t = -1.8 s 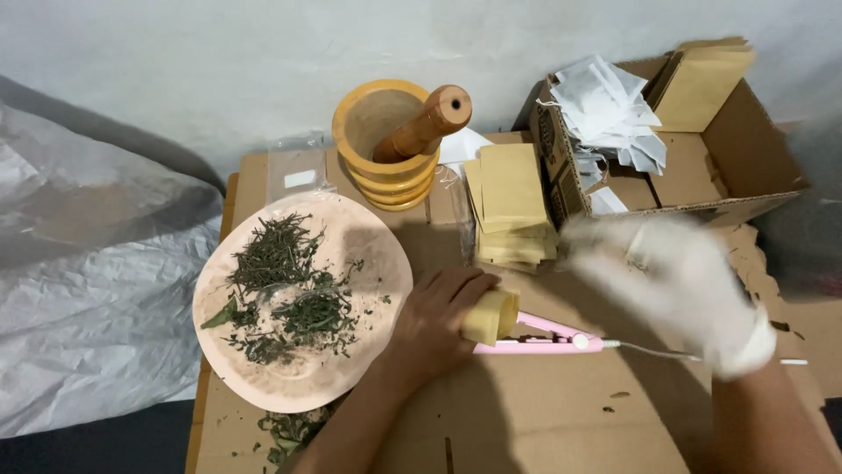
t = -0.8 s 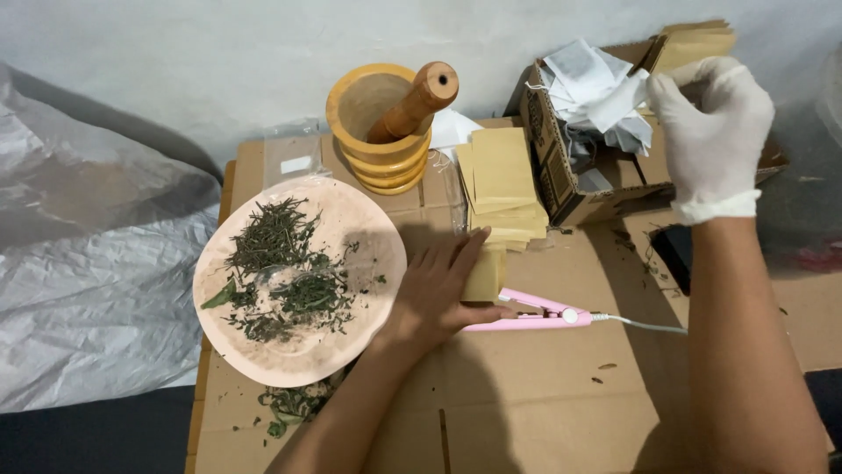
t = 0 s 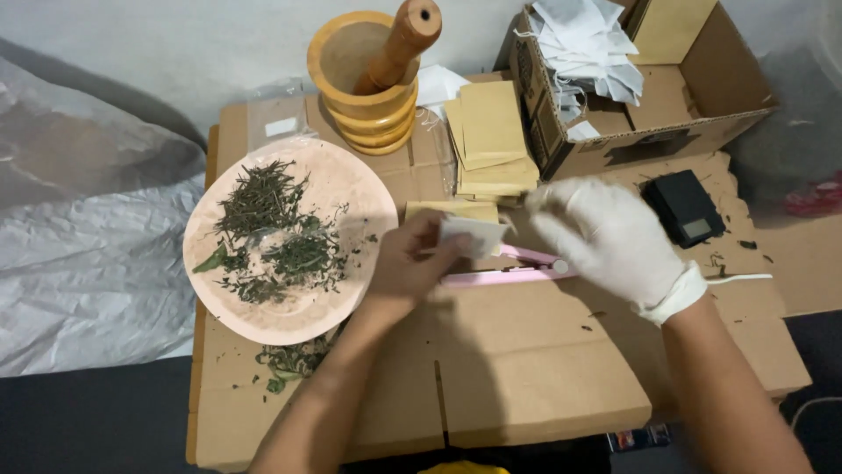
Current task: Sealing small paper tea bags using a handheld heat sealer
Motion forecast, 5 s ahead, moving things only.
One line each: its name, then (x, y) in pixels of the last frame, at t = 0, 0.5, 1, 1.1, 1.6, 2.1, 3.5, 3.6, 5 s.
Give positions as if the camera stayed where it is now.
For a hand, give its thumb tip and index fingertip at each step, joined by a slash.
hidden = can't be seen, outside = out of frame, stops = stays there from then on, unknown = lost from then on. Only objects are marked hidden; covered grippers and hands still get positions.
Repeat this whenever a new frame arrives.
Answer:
white paper tea bag: (472, 238) (446, 216) (449, 212) (451, 218) (471, 232) (480, 242) (479, 242) (481, 242) (467, 235)
pink handheld heat sealer: (510, 267) (559, 264) (504, 191) (507, 185) (499, 236) (500, 236) (502, 245) (503, 247) (493, 236)
left hand: (466, 242)/(461, 231) (439, 219)/(440, 223) (443, 220)/(447, 206) (443, 220)/(448, 203) (460, 241)/(472, 234) (466, 251)/(474, 243) (481, 258)/(481, 227) (482, 257)/(482, 229) (482, 259)/(477, 218)
right hand: (535, 217)/(534, 204) (570, 297)/(574, 246) (517, 203)/(498, 153) (511, 220)/(485, 153) (486, 272)/(495, 196) (485, 250)/(511, 225) (490, 266)/(520, 236) (491, 267)/(519, 237) (497, 249)/(510, 231)

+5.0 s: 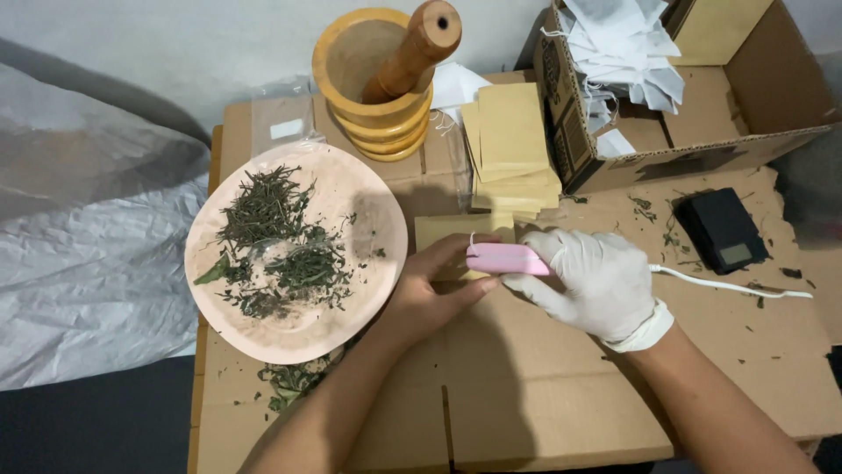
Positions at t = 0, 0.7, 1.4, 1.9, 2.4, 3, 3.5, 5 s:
white paper tea bag: (483, 261) (475, 265) (483, 288) (487, 294) (485, 293) (481, 283) (479, 283) (477, 299)
pink handheld heat sealer: (512, 259) (505, 265) (509, 277) (511, 282) (510, 282) (507, 278) (506, 281) (525, 289)
left hand: (499, 288)/(495, 242) (486, 276)/(496, 247) (483, 286)/(482, 297) (490, 291)/(484, 305) (487, 292)/(477, 303) (486, 284)/(467, 304) (490, 286)/(489, 292) (490, 297)/(501, 289)
right hand: (515, 273)/(530, 254) (509, 277)/(520, 248) (514, 293)/(525, 256) (510, 301)/(522, 264) (507, 295)/(520, 261) (509, 290)/(521, 261) (504, 294)/(523, 263) (527, 306)/(542, 264)

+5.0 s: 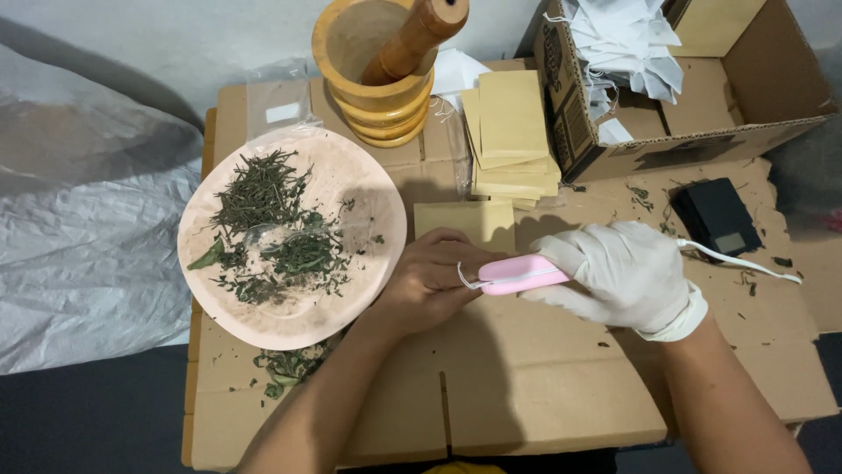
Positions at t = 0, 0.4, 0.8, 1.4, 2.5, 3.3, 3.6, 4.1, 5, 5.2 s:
white paper tea bag: (479, 283) (481, 274) (481, 273) (472, 255) (487, 274) stops
pink handheld heat sealer: (526, 274) (546, 261) (553, 255) (586, 238) (514, 268) stops
left hand: (491, 282)/(503, 273) (485, 273)/(499, 261) (483, 273)/(500, 260) (471, 258)/(479, 245) (492, 275)/(483, 286) (496, 275)/(488, 288) (495, 275)/(487, 287) (491, 281)/(497, 252) (500, 291)/(497, 249) (500, 290)/(498, 248)
right hand: (529, 290)/(544, 249) (539, 275)/(561, 233) (548, 268)/(560, 223) (575, 260)/(600, 216) (507, 281)/(528, 256) (506, 282)/(531, 257) (512, 283)/(536, 258) (523, 279)/(542, 254) (516, 277)/(542, 255) (515, 276)/(539, 254)

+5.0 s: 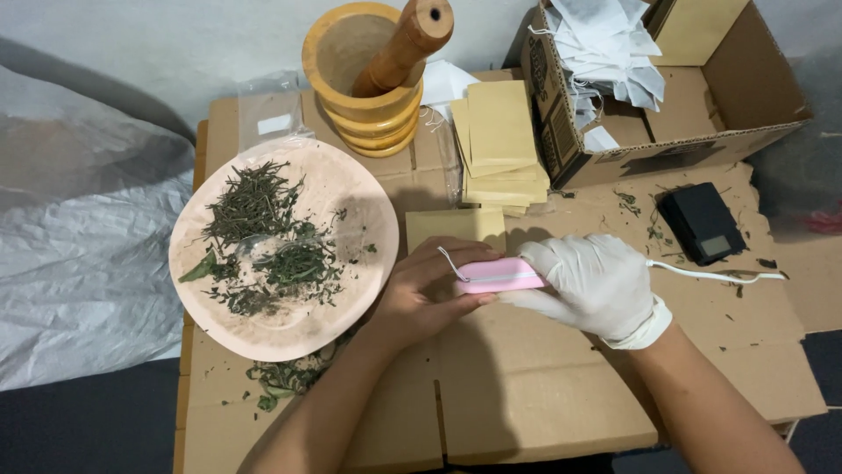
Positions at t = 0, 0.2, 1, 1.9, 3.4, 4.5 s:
pink handheld heat sealer: (504, 275) (503, 275) (505, 272) (506, 274) (506, 275) (508, 298)
left hand: (491, 298)/(487, 256) (491, 297)/(487, 256) (487, 297)/(486, 254) (495, 297)/(493, 249) (494, 282)/(499, 244) (483, 282)/(492, 255)
right hand: (506, 284)/(531, 262) (505, 283)/(529, 261) (503, 283)/(527, 256) (491, 292)/(521, 251) (497, 284)/(516, 247) (504, 289)/(507, 268)

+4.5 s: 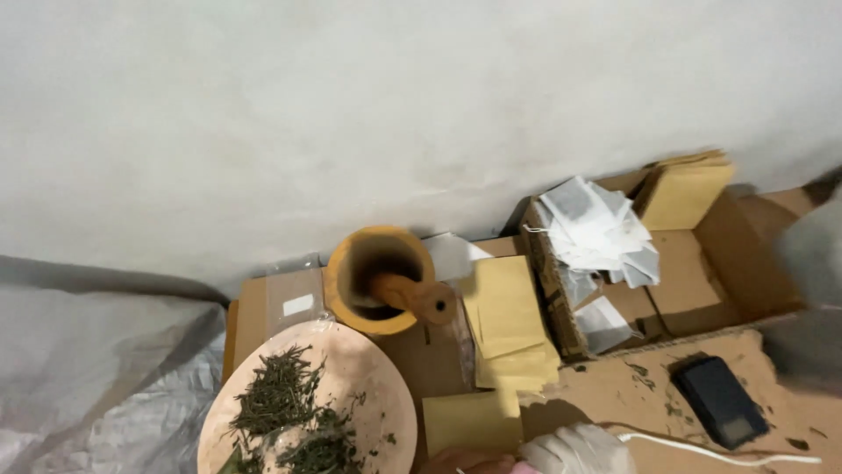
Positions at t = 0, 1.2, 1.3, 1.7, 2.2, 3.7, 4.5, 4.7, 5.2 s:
white paper tea bag: hidden outside (496, 472) outside outside (492, 437) (495, 460) (499, 444) (501, 459)
pink handheld heat sealer: (526, 467) (526, 459) (523, 455) (519, 461) (521, 459) (521, 437) (525, 428) (521, 430) (522, 443)
left hand: (500, 465)/(507, 431) outside/(510, 449) outside/(506, 443) outside/(510, 444) outside/(508, 438) (505, 457)/(499, 418) outside/(511, 425) (504, 453)/(510, 427) (497, 457)/(495, 471)
right hand: (521, 462)/(523, 425) outside/(533, 436) outside/(529, 430) (511, 458)/(521, 429) outside/(523, 429) (511, 449)/(529, 429) (522, 442)/(536, 423) (520, 442)/(536, 425) (514, 455)/(533, 437)

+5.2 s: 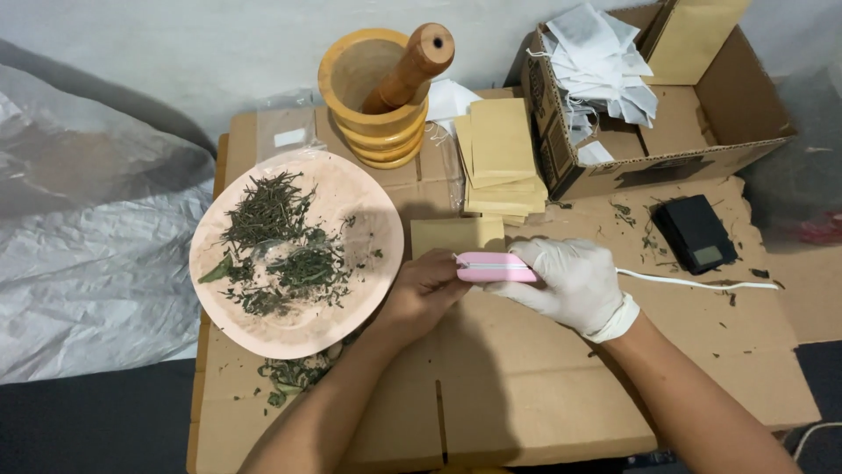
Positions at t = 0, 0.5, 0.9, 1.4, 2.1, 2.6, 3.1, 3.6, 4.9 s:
white paper tea bag: (479, 278) (481, 276) (448, 248) (484, 270) (473, 284) (475, 285) (484, 284) (481, 281) (484, 277)
pink handheld heat sealer: (500, 267) (517, 267) (590, 209) (502, 263) (498, 273) (504, 268) (509, 257) (502, 265) (500, 267)
left hand: (475, 275)/(473, 290) (484, 283)/(458, 306) (438, 251)/(414, 281) (476, 272)/(475, 281) (479, 284)/(478, 287) (486, 284)/(479, 302) (504, 288)/(498, 305) (490, 288)/(485, 270) (478, 274)/(481, 286)
right hand: (491, 278)/(511, 260) (510, 284)/(523, 256) (580, 217)/(589, 207) (490, 289)/(504, 254) (491, 283)/(508, 266) (497, 277)/(516, 258) (507, 265)/(529, 251) (502, 276)/(523, 259) (500, 283)/(508, 254)

